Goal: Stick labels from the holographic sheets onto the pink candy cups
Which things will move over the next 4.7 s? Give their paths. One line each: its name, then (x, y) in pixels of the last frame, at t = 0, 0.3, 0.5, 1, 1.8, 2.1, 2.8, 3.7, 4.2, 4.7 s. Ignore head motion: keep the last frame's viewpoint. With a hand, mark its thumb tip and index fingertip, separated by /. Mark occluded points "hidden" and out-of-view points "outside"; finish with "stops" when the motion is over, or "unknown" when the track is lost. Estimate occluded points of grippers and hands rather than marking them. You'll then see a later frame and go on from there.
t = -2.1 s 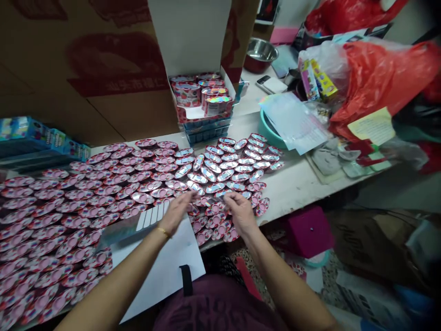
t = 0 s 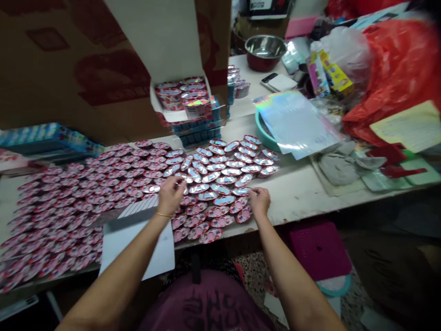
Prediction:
folded holographic label sheet with white backing: (134, 237) (135, 245) (137, 246) (148, 236) (157, 238) (156, 234) (155, 233) (155, 233) (155, 240) (154, 241)
small holographic label: hidden hidden hidden hidden hidden (162, 210) (221, 220) (217, 212) stops
left hand: (187, 182)/(186, 179) (126, 219)/(122, 207) (128, 218)/(126, 210) (134, 205)/(132, 210) (144, 205)/(140, 210) (146, 197)/(148, 199) (213, 216)/(212, 222) (196, 211)/(196, 209) (135, 213)/(133, 202) (129, 209)/(131, 208)
right hand: (253, 191)/(253, 192) (218, 191)/(217, 190) (160, 205)/(158, 202) (142, 206)/(136, 204) (151, 207)/(149, 206) (159, 213)/(157, 214) (225, 220)/(227, 221) (232, 217)/(224, 210) (168, 202)/(161, 198) (146, 210)/(142, 207)

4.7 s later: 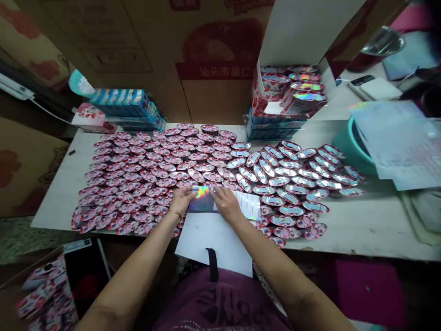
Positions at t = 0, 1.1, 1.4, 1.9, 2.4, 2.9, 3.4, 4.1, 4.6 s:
folded holographic label sheet with white backing: (218, 230) (220, 221) (220, 221) (220, 221) (220, 221) (220, 221) (221, 228) (222, 226) (225, 223)
small holographic label: hidden hidden hidden hidden hidden hidden hidden (207, 198) (293, 248)
left hand: (200, 192)/(197, 190) (283, 230)/(283, 226) (284, 222)/(283, 231) (286, 236)/(288, 231) (284, 242)/(285, 234) (255, 213)/(260, 202) (200, 198)/(197, 183) (199, 194)/(198, 183) (287, 253)/(284, 246)
right hand: (215, 197)/(210, 192) (310, 234)/(308, 236) (313, 236)/(309, 236) (306, 232)/(302, 234) (310, 232)/(305, 227) (311, 237)/(300, 223) (203, 196)/(203, 184) (211, 199)/(208, 201) (306, 250)/(302, 251)

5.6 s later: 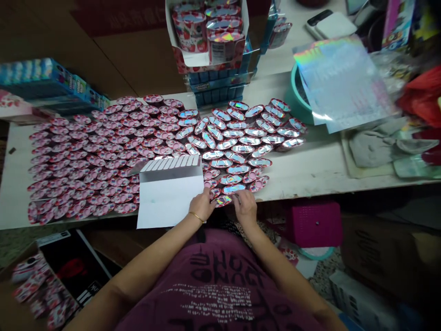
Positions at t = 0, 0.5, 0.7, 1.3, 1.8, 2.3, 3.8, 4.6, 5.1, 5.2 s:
folded holographic label sheet with white backing: (171, 191) (171, 191) (171, 191) (174, 202) (170, 201) (174, 198) (172, 193) stops
small holographic label: hidden hidden hidden hidden hidden (143, 167) (253, 174) stops
left hand: (215, 201)/(212, 195) (207, 213)/(214, 207) (150, 169)/(150, 157) (142, 173)/(136, 160) (136, 167)/(140, 174) (140, 163)/(143, 171) (249, 177)/(248, 184) (247, 183)/(242, 181) (199, 172)/(201, 163) (161, 166)/(160, 157)
right hand: (235, 197)/(233, 194) (239, 204)/(231, 195) (240, 190)/(233, 184) (146, 166)/(146, 165) (147, 174)/(139, 166) (145, 172)/(142, 172) (261, 168)/(259, 168) (261, 168)/(263, 168) (256, 179)/(253, 175) (254, 186)/(249, 179)

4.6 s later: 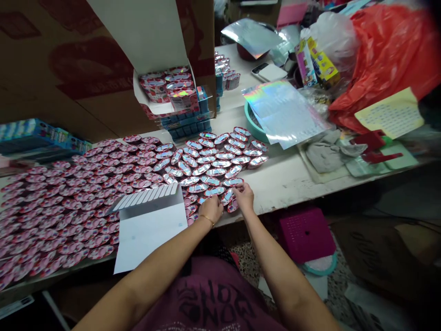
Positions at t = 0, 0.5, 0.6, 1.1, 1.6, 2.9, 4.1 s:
small holographic label: hidden hidden hidden hidden hidden (120, 218) (238, 208)
left hand: (223, 204)/(220, 202) (171, 201)/(173, 192) (133, 201)/(134, 192) (117, 197)/(117, 192) (127, 203)/(120, 192) (110, 191)/(113, 186) (232, 214)/(231, 215)
right hand: (234, 187)/(237, 187) (230, 199)/(227, 195) (229, 206)/(224, 200) (228, 208)/(221, 202) (181, 202)/(173, 198) (122, 219)/(121, 219) (245, 207)/(245, 207)

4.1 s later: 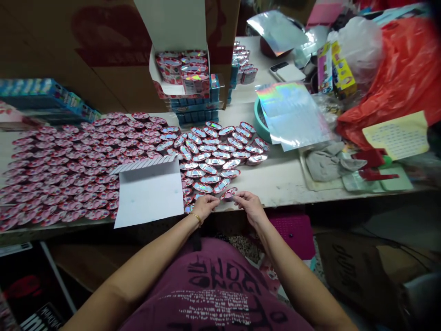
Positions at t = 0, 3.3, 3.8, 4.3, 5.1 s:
folded holographic label sheet with white backing: (149, 191) hidden outside hidden hidden

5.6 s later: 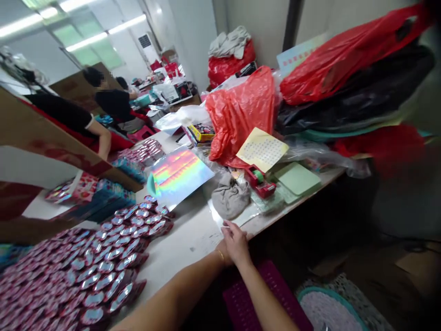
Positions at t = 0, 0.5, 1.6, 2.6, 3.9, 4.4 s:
full holographic label sheet: (181, 177) (177, 179) (119, 259) (85, 289) outside outside
right hand: (224, 229)/(221, 223) (170, 203)/(177, 204) unknown

